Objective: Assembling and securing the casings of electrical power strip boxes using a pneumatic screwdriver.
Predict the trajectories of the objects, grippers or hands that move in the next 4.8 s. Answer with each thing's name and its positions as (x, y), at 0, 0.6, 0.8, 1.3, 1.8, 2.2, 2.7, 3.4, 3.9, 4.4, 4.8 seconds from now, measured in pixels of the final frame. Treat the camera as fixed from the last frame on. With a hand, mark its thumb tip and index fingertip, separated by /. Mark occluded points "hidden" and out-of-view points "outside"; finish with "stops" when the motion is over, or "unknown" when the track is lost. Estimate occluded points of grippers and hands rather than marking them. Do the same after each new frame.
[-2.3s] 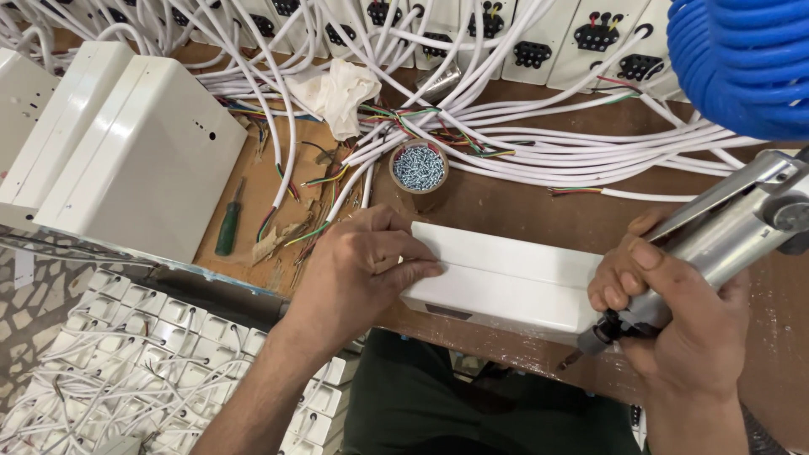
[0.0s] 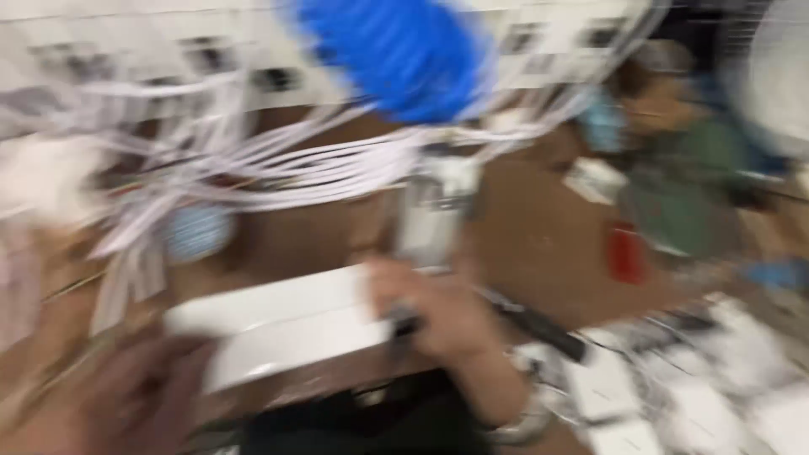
white metal box with cable: hidden (302, 332) (293, 337) (292, 338) (286, 335) (289, 334) (282, 335) (238, 371) (217, 374) stops
silver pneumatic screwdriver: (430, 227) (435, 238) (430, 240) (428, 243) (426, 238) (423, 234) (419, 229) (117, 226) (25, 266) outside outside
blue coiled air hose: (392, 53) (408, 78) (402, 81) (401, 84) (393, 73) (388, 65) (385, 53) outside (29, 8) outside outside
small silver screw: hidden (221, 362) (213, 370) (211, 365) (210, 360) (208, 355) (207, 350) (180, 370) (164, 371) stops
right hand: (400, 310)/(373, 291) (403, 255)/(394, 236) (398, 256)/(391, 237) (397, 256)/(387, 237) (397, 253)/(391, 243) (396, 248)/(391, 243) (392, 248)/(385, 233) (62, 277)/(62, 236) (4, 331)/outside outside outside

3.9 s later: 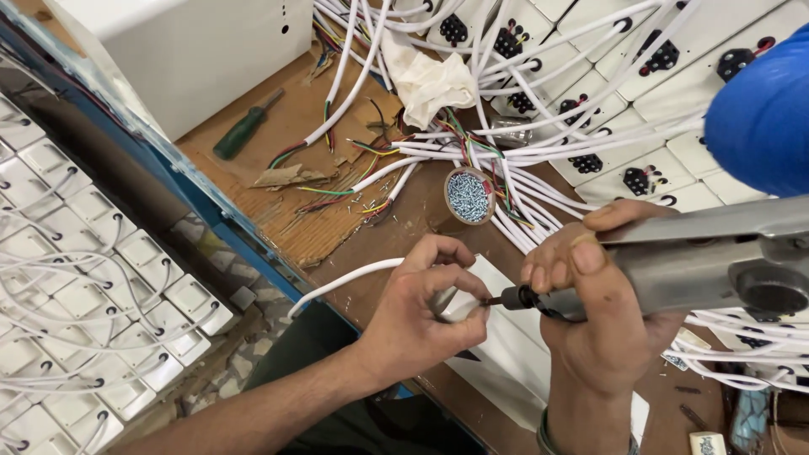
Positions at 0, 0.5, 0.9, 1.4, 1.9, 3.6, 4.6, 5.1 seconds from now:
white metal box with cable: (521, 351) (519, 355) (518, 355) (518, 355) (543, 373) outside (535, 423) (578, 445)
silver pneumatic screwdriver: (689, 265) (676, 267) (677, 271) (678, 276) outside (627, 454) stops
blue coiled air hose: (762, 124) (744, 129) (713, 98) (743, 161) outside (673, 329) stops
left hand: (483, 318)/(480, 298) (479, 318)/(479, 298) (476, 318)/(475, 300) (479, 318)/(479, 297) (480, 324)/(486, 263) (474, 443)/(502, 346) (448, 393)/(470, 331) (460, 383)/(469, 326)
right hand: (586, 249)/(604, 224) (561, 291)/(577, 256) (548, 301)/(572, 269) (549, 308)/(577, 273) (796, 394)/(774, 367) unknown

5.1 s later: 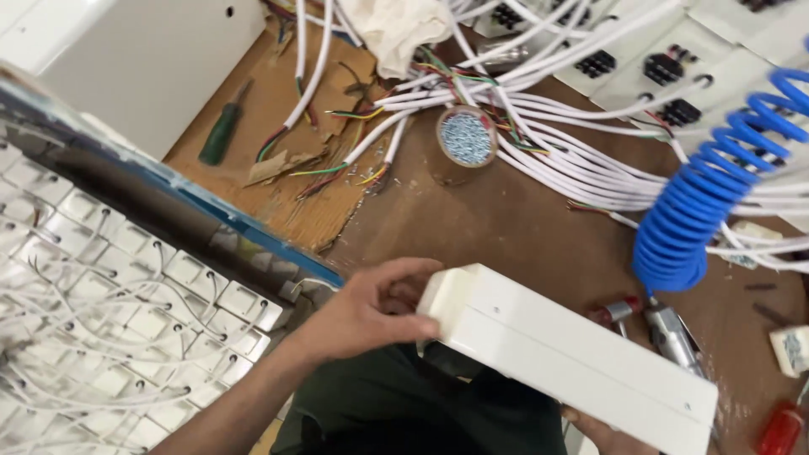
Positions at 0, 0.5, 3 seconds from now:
white metal box with cable: (569, 360) (558, 350) outside
left hand: (429, 330)/(438, 269) (423, 312)/(431, 275) outside

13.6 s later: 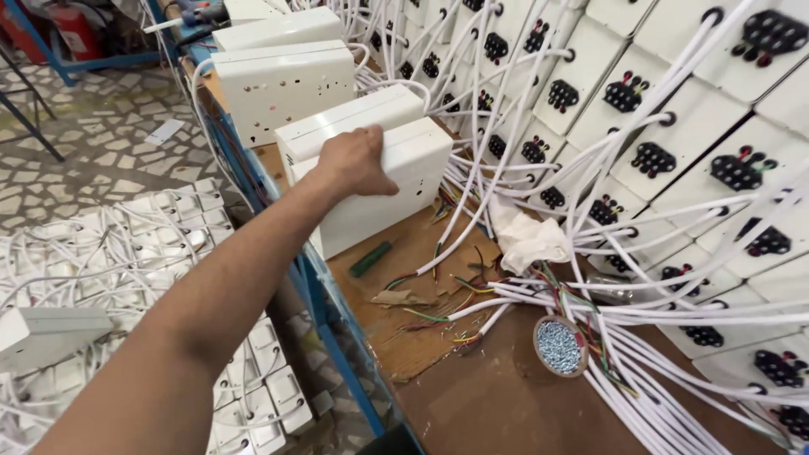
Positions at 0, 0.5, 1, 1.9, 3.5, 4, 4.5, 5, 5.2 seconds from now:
white metal box with cable: (379, 183) (364, 195) (379, 213) (407, 261) hidden hidden hidden outside outside
white metal box with cable: (344, 124) (344, 124) (344, 124) (329, 182) (301, 173) stops
left hand: (392, 190)/(372, 143) (377, 206)/(358, 159) (386, 226)/(377, 169) (319, 206)/(302, 170) outside outside (310, 418)/(308, 413) (510, 380)/(518, 341) (581, 360)/(586, 369)

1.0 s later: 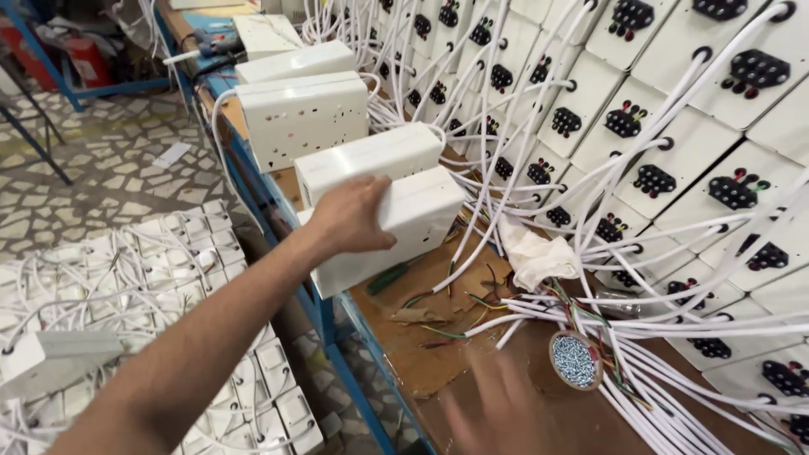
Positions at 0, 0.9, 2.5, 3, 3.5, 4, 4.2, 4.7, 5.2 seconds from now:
white metal box with cable: (386, 230) (412, 278) hidden hidden hidden outside outside outside outside
white metal box with cable: (367, 157) (337, 198) (304, 186) (304, 186) (304, 186) (304, 186) (304, 186) hidden hidden
left hand: (392, 243)/(384, 187) (325, 222)/(309, 186) outside outside (316, 435)/(313, 430) (516, 400)/(523, 361) (583, 380)/(588, 389) (567, 394)/(569, 413) outside

